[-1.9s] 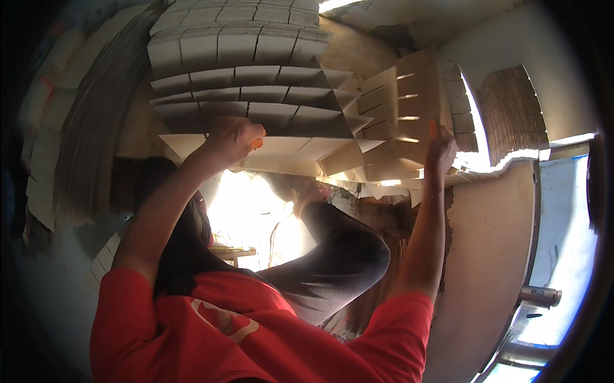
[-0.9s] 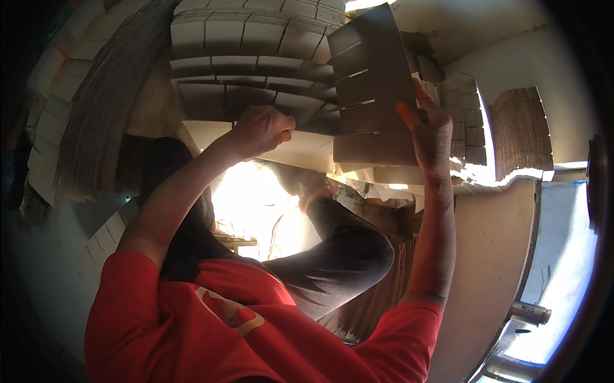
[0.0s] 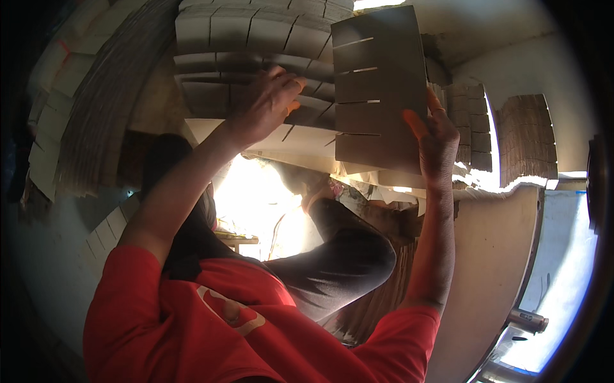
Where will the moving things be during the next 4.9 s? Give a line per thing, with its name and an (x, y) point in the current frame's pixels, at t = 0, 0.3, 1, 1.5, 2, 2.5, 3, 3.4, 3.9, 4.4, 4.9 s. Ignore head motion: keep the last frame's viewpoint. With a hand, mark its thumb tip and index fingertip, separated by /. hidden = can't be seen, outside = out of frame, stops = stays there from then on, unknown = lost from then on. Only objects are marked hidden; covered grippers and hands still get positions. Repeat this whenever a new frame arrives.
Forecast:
cardboard divider grid: (273, 107) (271, 106) (266, 105) (268, 106) (269, 104) (273, 101) (280, 99) (282, 104) (299, 104) (299, 104) (255, 104)
slotted cardboard sheet: (380, 91) (372, 92) (371, 89) (355, 92) (334, 90) (333, 90) (328, 95) (325, 110) (333, 111) stops
slotted cardboard sheet: (411, 122) (411, 122) (411, 122) (411, 122) (411, 122) (411, 122) (411, 122) (411, 122) (411, 122) (423, 126) (349, 73)
left hand: (301, 102)/(302, 93) (281, 103)/(288, 101) (298, 84)/(297, 67) (287, 67)/(289, 56) (283, 63)/(288, 54) (286, 58)/(302, 49) (297, 131)/(305, 110) (291, 132)/(298, 123) (270, 142)/(282, 114) (248, 140)/(252, 115) (252, 136)/(252, 129)
right hand: (407, 113)/(425, 87) (400, 113)/(415, 87) (400, 112)/(415, 84) (384, 111)/(390, 83) (349, 123)/(356, 78) (352, 130)/(361, 90) (349, 126)/(351, 86) (340, 157)/(346, 111) (427, 141)/(442, 134) (439, 147)/(446, 148) (389, 101)/(411, 62)

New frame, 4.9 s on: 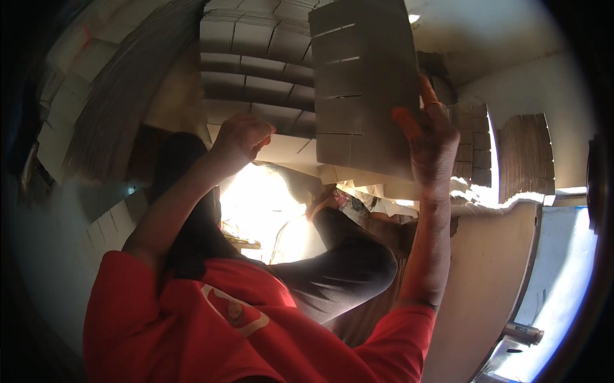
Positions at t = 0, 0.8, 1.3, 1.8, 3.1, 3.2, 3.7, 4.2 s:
cardboard divider grid: (273, 110) (270, 108) (271, 107) (275, 109) (306, 115) (306, 115) (254, 107) (247, 104)
slotted cardboard sheet: (366, 88) (345, 89) (318, 94) (305, 94) (300, 111) stops
slotted cardboard sheet: (409, 133) (409, 133) (409, 133) (409, 133) (434, 143) (462, 129) (297, 73) (251, 83)
left hand: (268, 141)/(269, 134) (268, 138)/(272, 135) (268, 139)/(275, 135) (268, 137)/(275, 133) (253, 141)/(258, 118) (251, 138)/(254, 115) (243, 138)/(246, 129) (247, 137)/(251, 129)
right hand: (400, 115)/(421, 81) (375, 109)/(386, 75) (341, 110)/(344, 75) (327, 128)/(331, 87) (446, 157)/(452, 163) (463, 147)/(470, 154) (344, 86)/(361, 49) (286, 93)/(290, 53)

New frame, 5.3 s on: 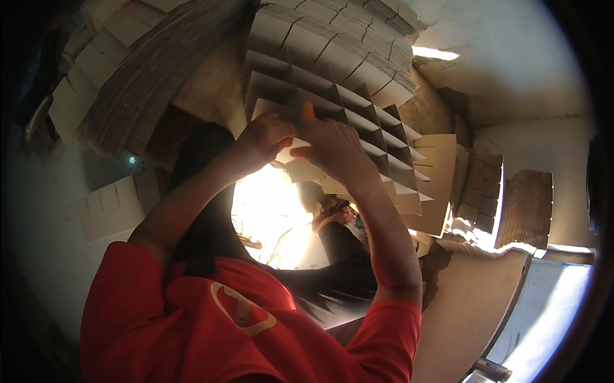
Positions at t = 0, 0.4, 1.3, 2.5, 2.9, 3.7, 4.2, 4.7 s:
cardboard divider grid: (331, 124) (331, 131) (107, 36) hidden hidden hidden hidden hidden
bundle of slotted cardboard sheets: (480, 190) (480, 190) (480, 190) (480, 190) (480, 190) (482, 193) (507, 200) (464, 182)
left hand: (286, 144)/(292, 136) (299, 117)/(328, 79) (127, 42)/(129, 24) (226, 152)/(234, 134) (229, 148)/(236, 133) (230, 147)/(235, 134) (232, 148)/(238, 134) (223, 142)/(228, 129)
right hand: (300, 148)/(307, 106) (384, 125)/(405, 118) unknown

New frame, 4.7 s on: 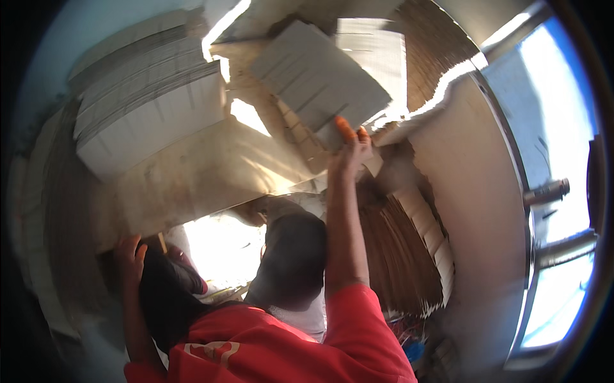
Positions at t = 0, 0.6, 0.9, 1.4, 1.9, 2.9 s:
bundle of slotted cardboard sheets: (321, 84) (284, 123) (289, 131) (291, 132) (296, 132) (284, 131)
left hand: (142, 248)/(136, 237) (135, 245)/(130, 235) (134, 249)/(128, 237) (246, 190)/(235, 168) (268, 157)/(256, 139) (232, 197)/(229, 185)
right hand: (340, 122)/(353, 121) (293, 157)/(322, 148) (299, 153)/(329, 140) (360, 125)/(369, 129) (330, 122)/(333, 126) (309, 134)/(322, 125)

